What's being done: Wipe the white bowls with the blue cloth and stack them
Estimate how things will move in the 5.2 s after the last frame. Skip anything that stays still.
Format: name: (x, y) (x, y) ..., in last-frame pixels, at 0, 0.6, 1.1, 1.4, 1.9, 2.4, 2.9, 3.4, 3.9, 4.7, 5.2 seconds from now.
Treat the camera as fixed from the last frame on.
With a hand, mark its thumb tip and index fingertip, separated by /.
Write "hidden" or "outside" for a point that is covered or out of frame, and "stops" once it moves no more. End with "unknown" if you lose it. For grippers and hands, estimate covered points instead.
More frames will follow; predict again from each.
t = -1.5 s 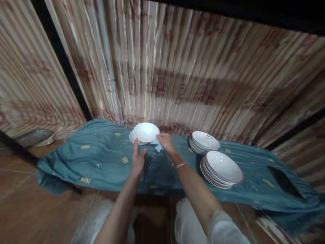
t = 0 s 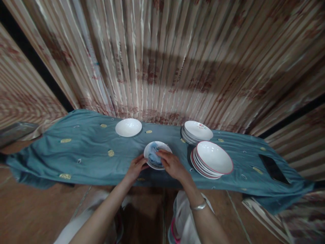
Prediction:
light blue cloth: (155, 156) (149, 145) (160, 141) (164, 146) (157, 159) (147, 148) (158, 137) (161, 154) (153, 153) (163, 154) (157, 159)
right hand: (162, 160)/(155, 154) (151, 157)/(145, 150) (165, 149)/(159, 145) (169, 153)/(166, 153) (163, 163)/(157, 166) (152, 159)/(143, 153) (161, 149)/(157, 140) (166, 159)/(163, 161) (156, 160)/(149, 158) (167, 157)/(166, 159) (161, 163)/(155, 165)

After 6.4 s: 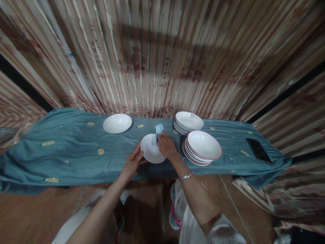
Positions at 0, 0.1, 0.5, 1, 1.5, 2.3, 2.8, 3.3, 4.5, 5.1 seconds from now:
light blue cloth: (159, 131) (160, 133) (163, 143) (148, 154) (140, 141) (148, 144) (149, 144) (151, 154) (146, 145) (154, 150)
left hand: (145, 151)/(143, 142) (145, 150)/(143, 142) (144, 151)/(142, 142) (144, 150)/(141, 143) (138, 147)/(143, 145) (144, 150)/(143, 142) (141, 147)/(145, 143) (145, 150)/(144, 143) (144, 151)/(142, 143) (140, 149)/(139, 144)
right hand: (159, 140)/(157, 137) (161, 141)/(159, 138) (167, 152)/(165, 153) (152, 162)/(149, 163) (142, 151)/(137, 147) (148, 151)/(146, 153) (145, 147)/(143, 146) (155, 161)/(151, 164) (147, 156)/(142, 150) (156, 151)/(151, 146)

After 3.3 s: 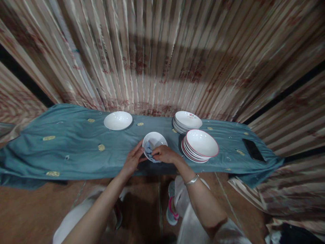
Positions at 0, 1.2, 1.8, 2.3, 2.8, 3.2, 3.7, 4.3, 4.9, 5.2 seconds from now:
light blue cloth: (150, 151) (146, 142) (154, 146) (153, 136) (149, 143) (147, 146) (152, 139) (149, 152) (149, 136) (151, 138)
right hand: (154, 158)/(150, 160) (147, 153)/(142, 147) (156, 147)/(151, 143) (159, 136)/(156, 130) (154, 136)/(154, 130) (155, 139)/(153, 132) (163, 134)/(161, 134) (150, 147)/(147, 147) (148, 144)/(142, 140) (151, 138)/(145, 134)

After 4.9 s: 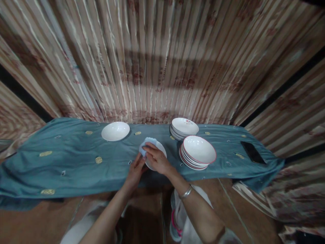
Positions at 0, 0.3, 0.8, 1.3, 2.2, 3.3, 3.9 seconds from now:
light blue cloth: (147, 145) (149, 147) (159, 148) (150, 144) (150, 172) (159, 141) (149, 160)
right hand: (146, 154)/(139, 150) (148, 147)/(143, 143) (163, 144)/(161, 145) (152, 145)/(148, 139) (155, 175)/(148, 175) (159, 151)/(155, 147) (150, 165)/(144, 164)

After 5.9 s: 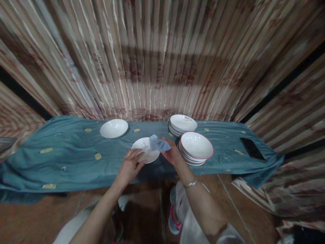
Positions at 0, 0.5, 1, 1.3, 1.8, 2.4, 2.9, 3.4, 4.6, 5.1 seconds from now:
white bowl with red flower pattern: (145, 150) (144, 148) (141, 147) (141, 145) (137, 150) (138, 150) (137, 149) (138, 149) (145, 146) (140, 147)
light blue cloth: (159, 144) (159, 141) (151, 138) (133, 142) (141, 136) (149, 138) (133, 140) (138, 136) (152, 133) (135, 138)
left hand: (146, 160)/(146, 154) (151, 159)/(153, 158) (135, 144)/(137, 146) (134, 148)/(135, 147) (128, 147)/(133, 146) (126, 147)/(131, 145) (129, 146)/(133, 143) (128, 145)/(134, 143) (137, 148)/(137, 147) (134, 146)/(134, 147)
right hand: (162, 138)/(160, 140) (162, 135)/(163, 139) (151, 139)/(151, 130) (135, 155)/(129, 145) (143, 141)/(141, 134) (151, 139)/(147, 137) (135, 151)/(131, 141) (140, 145)/(136, 136) (155, 135)/(151, 130) (138, 150)/(133, 139)

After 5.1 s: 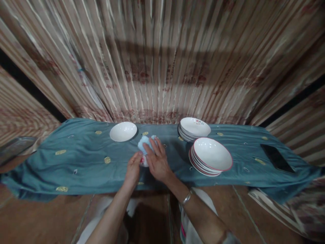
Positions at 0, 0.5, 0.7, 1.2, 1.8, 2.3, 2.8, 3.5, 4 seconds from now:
white bowl with red flower pattern: (149, 153) (146, 154) (146, 155) (145, 154) (138, 155) (138, 153) (146, 151) (147, 154) (144, 155)
light blue cloth: (145, 144) (143, 142) (148, 140) (156, 142) (149, 155) (136, 160) (137, 154) (154, 142) (155, 144)
left hand: (143, 152)/(143, 153) (139, 151)/(141, 151) (139, 152)/(142, 153) (135, 151)/(139, 152) (127, 154)/(134, 148) (127, 155)/(133, 149) (131, 151)/(140, 149) (141, 151)/(144, 152) (133, 152)/(138, 147)
right hand: (147, 156)/(143, 144) (146, 154)/(142, 143) (151, 149)/(148, 138) (157, 144)/(153, 139) (147, 156)/(150, 147) (139, 174)/(136, 160) (138, 164)/(133, 154) (156, 143)/(151, 138) (157, 142)/(153, 138)

